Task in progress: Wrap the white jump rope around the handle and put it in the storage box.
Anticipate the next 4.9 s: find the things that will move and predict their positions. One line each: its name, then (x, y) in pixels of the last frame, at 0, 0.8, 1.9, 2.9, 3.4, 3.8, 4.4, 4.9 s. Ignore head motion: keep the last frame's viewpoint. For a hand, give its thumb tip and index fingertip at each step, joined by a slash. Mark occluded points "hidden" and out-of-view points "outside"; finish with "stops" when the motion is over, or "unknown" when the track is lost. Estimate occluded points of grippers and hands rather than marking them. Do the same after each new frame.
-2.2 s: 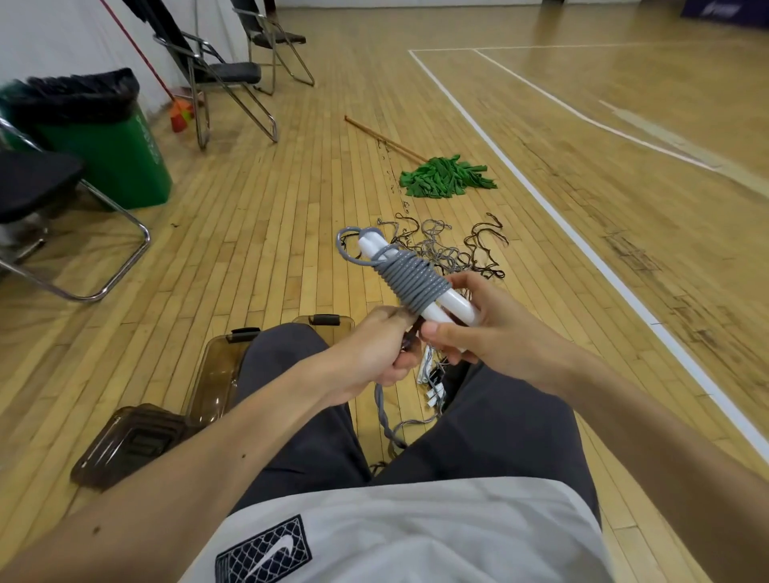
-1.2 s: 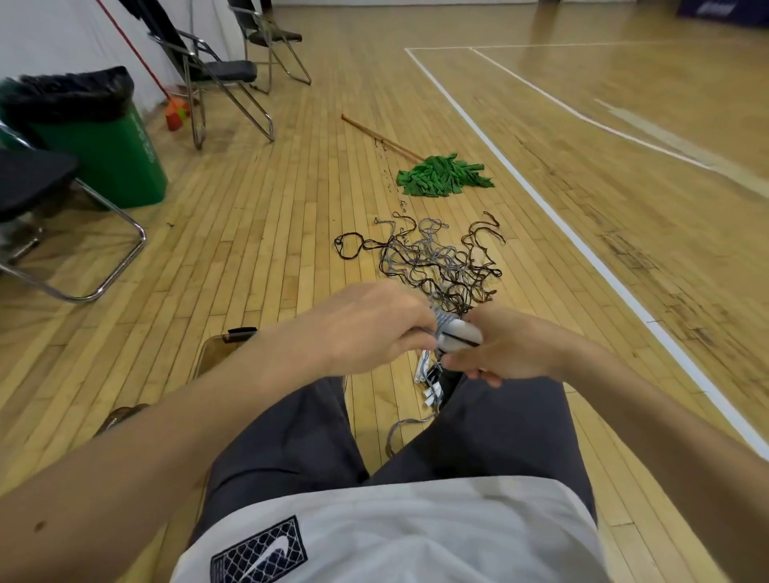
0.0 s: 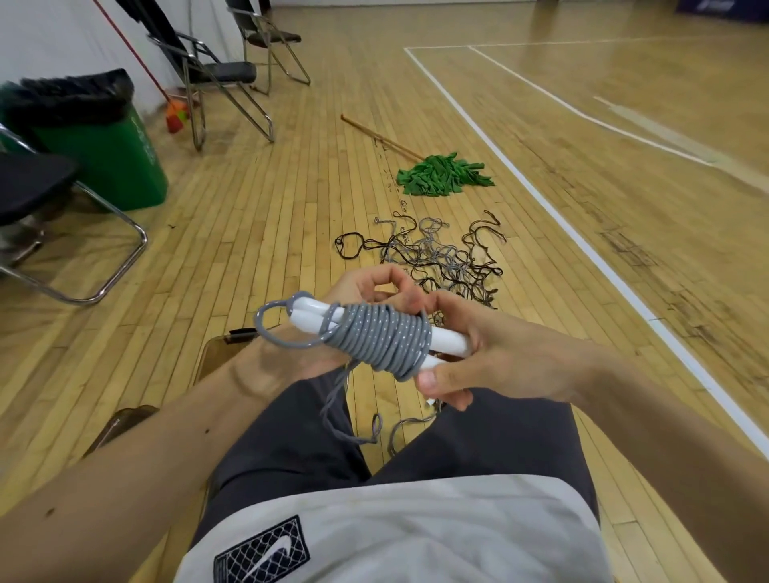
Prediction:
gray jump rope with white handles: (380, 338) (434, 284) (389, 394) (408, 283) (424, 294) (398, 342) (352, 296) (292, 280)
left hand: (432, 308)/(418, 307) (428, 346)/(438, 350) (460, 356)/(416, 365) (402, 320)/(401, 350) (423, 354)/(420, 358) (420, 331)/(411, 318) (335, 297)/(340, 309) (279, 294)/(296, 294)
right hand: (413, 387)/(401, 330) (442, 306)/(456, 293) (402, 414)/(442, 403) (425, 309)/(433, 342) (421, 304)/(444, 323) (405, 362)/(439, 355) (359, 291)/(364, 318) (288, 292)/(305, 288)

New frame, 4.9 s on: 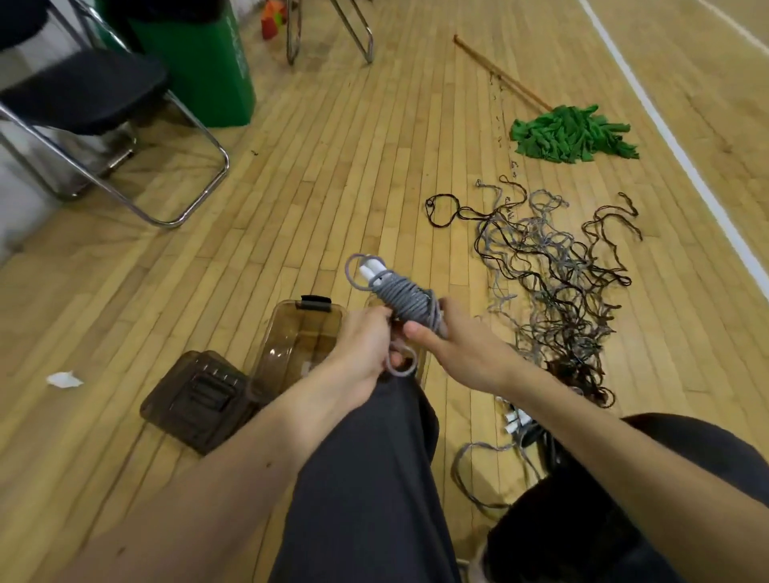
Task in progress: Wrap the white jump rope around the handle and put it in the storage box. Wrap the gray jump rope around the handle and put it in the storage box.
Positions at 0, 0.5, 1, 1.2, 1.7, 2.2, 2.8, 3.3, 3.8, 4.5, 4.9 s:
gray jump rope with white handles: (404, 298) (309, 326) (297, 368) (299, 377) (317, 372) (317, 372) (317, 372) (317, 372) hidden hidden hidden
gray jump rope with white handles: hidden hidden hidden hidden (511, 478) (511, 478) (501, 483) (520, 375) (587, 270) (595, 356) (704, 387)
left hand: (382, 312)/(406, 318) (317, 320)/(317, 331) (308, 374)/(310, 377) (309, 385)/(309, 387) (374, 303)/(372, 308) (500, 415)/(495, 419) (494, 448)/(482, 458) (543, 373)/(528, 386) (550, 202)/(582, 252) outside outside
right hand: (400, 320)/(417, 309) (316, 343)/(322, 310) (309, 378)/(306, 381) (308, 389)/(306, 388) (404, 314)/(398, 316) (534, 451)/(535, 456) (514, 459)/(530, 462) (542, 322)/(527, 345) (611, 277)/(590, 308) (729, 432)/(618, 350) outside

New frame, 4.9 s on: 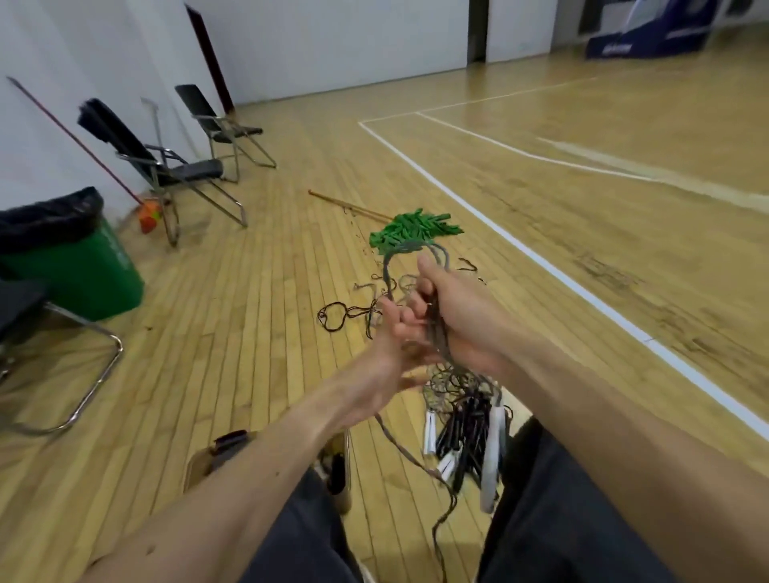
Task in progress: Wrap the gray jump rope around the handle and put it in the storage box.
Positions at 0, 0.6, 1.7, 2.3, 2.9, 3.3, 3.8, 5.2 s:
gray jump rope with white handles: (451, 361) (442, 325) (421, 404) (397, 385) (419, 364) (426, 374) (431, 436) (428, 389)
left hand: (395, 293)/(455, 322) (495, 354)/(487, 363) (408, 331)/(389, 364) (381, 315)/(372, 342) (375, 323)/(411, 356) (404, 369)/(407, 379) (418, 415)/(405, 416) (415, 383)/(423, 405)
right hand: (417, 258)/(423, 291) (419, 180)/(410, 194) (383, 390)/(390, 407) (360, 391)/(377, 399) (382, 364)/(403, 381) (406, 380)/(420, 392) (426, 444)/(444, 456) (421, 363)/(436, 407)

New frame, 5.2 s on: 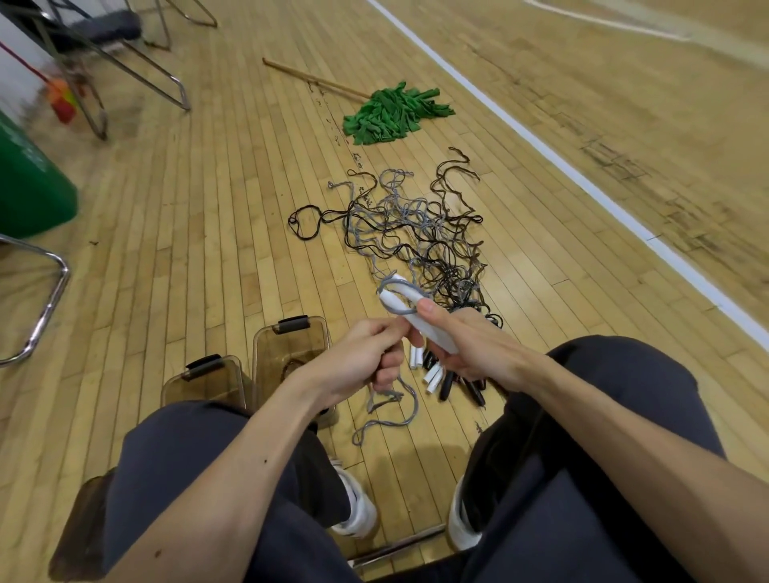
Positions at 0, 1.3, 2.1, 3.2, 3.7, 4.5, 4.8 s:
gray jump rope with white handles: (418, 315) (381, 397) (416, 351) (440, 302) (428, 368) (408, 375) (414, 329)
left hand: (405, 319)/(415, 347) (398, 372)/(381, 370) (443, 333)/(436, 349) (419, 338)/(422, 340) (415, 365)/(408, 357) (429, 362)/(419, 372) (404, 335)/(408, 352)
right hand: (414, 298)/(433, 352) (369, 388)/(423, 420) (409, 350)/(450, 395) (433, 333)/(447, 342) (427, 394)/(452, 399) (400, 391)/(446, 422) (412, 377)/(440, 390)

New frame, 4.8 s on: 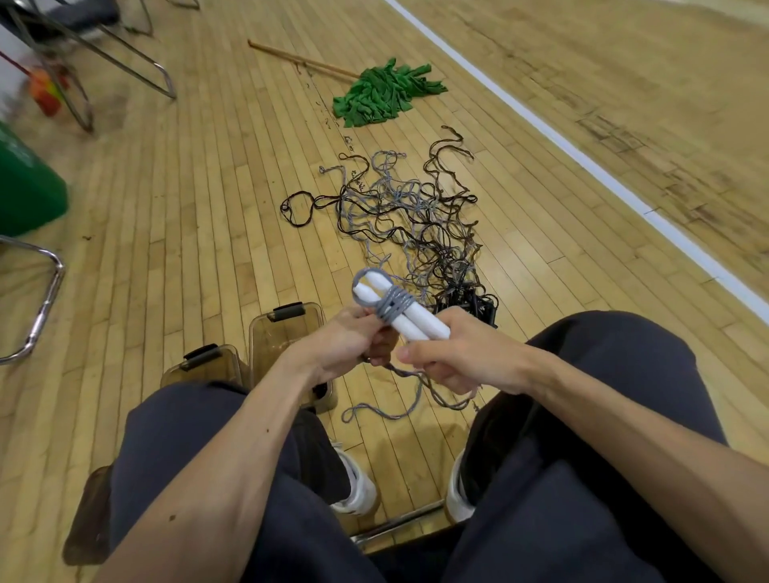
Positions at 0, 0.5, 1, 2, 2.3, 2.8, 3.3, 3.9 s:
gray jump rope with white handles: (399, 309) (423, 278) (412, 314) (384, 393) (387, 388) (399, 305) (423, 282) (425, 306)
left hand: (391, 315)/(394, 332) (413, 300)/(419, 339) (407, 332)/(393, 346) (428, 347)/(399, 356) (435, 336)/(403, 351) (398, 329)/(405, 339) (409, 302)/(413, 344) (405, 341)/(384, 363)
right hand: (396, 356)/(424, 368) (416, 313)/(427, 326) (412, 344)/(426, 349) (379, 405)/(432, 426) (387, 404)/(434, 427) (397, 356)/(421, 362) (418, 320)/(433, 329) (428, 333)/(443, 344)

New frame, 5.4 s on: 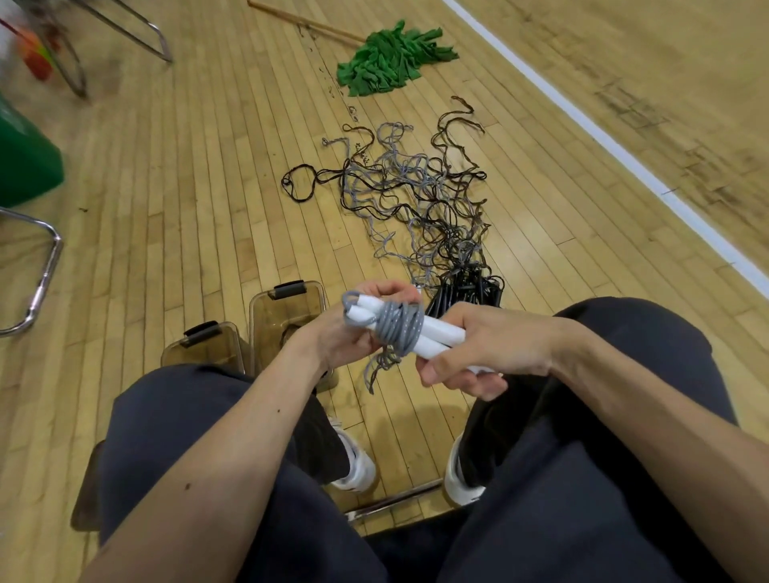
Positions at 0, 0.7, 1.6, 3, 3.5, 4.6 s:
gray jump rope with white handles: (402, 327) (435, 270) (416, 347) (401, 292) (424, 257) (421, 325)
left hand: (412, 299)/(421, 308) (428, 303)/(433, 330) (417, 319)/(403, 323) (383, 299)/(402, 299) (407, 281)/(417, 306) (402, 317)/(394, 320)
right hand: (421, 387)/(448, 385) (439, 312)/(448, 314) (428, 371)/(446, 377) (418, 347)/(404, 352) (415, 295)/(429, 308) (422, 350)/(432, 357)

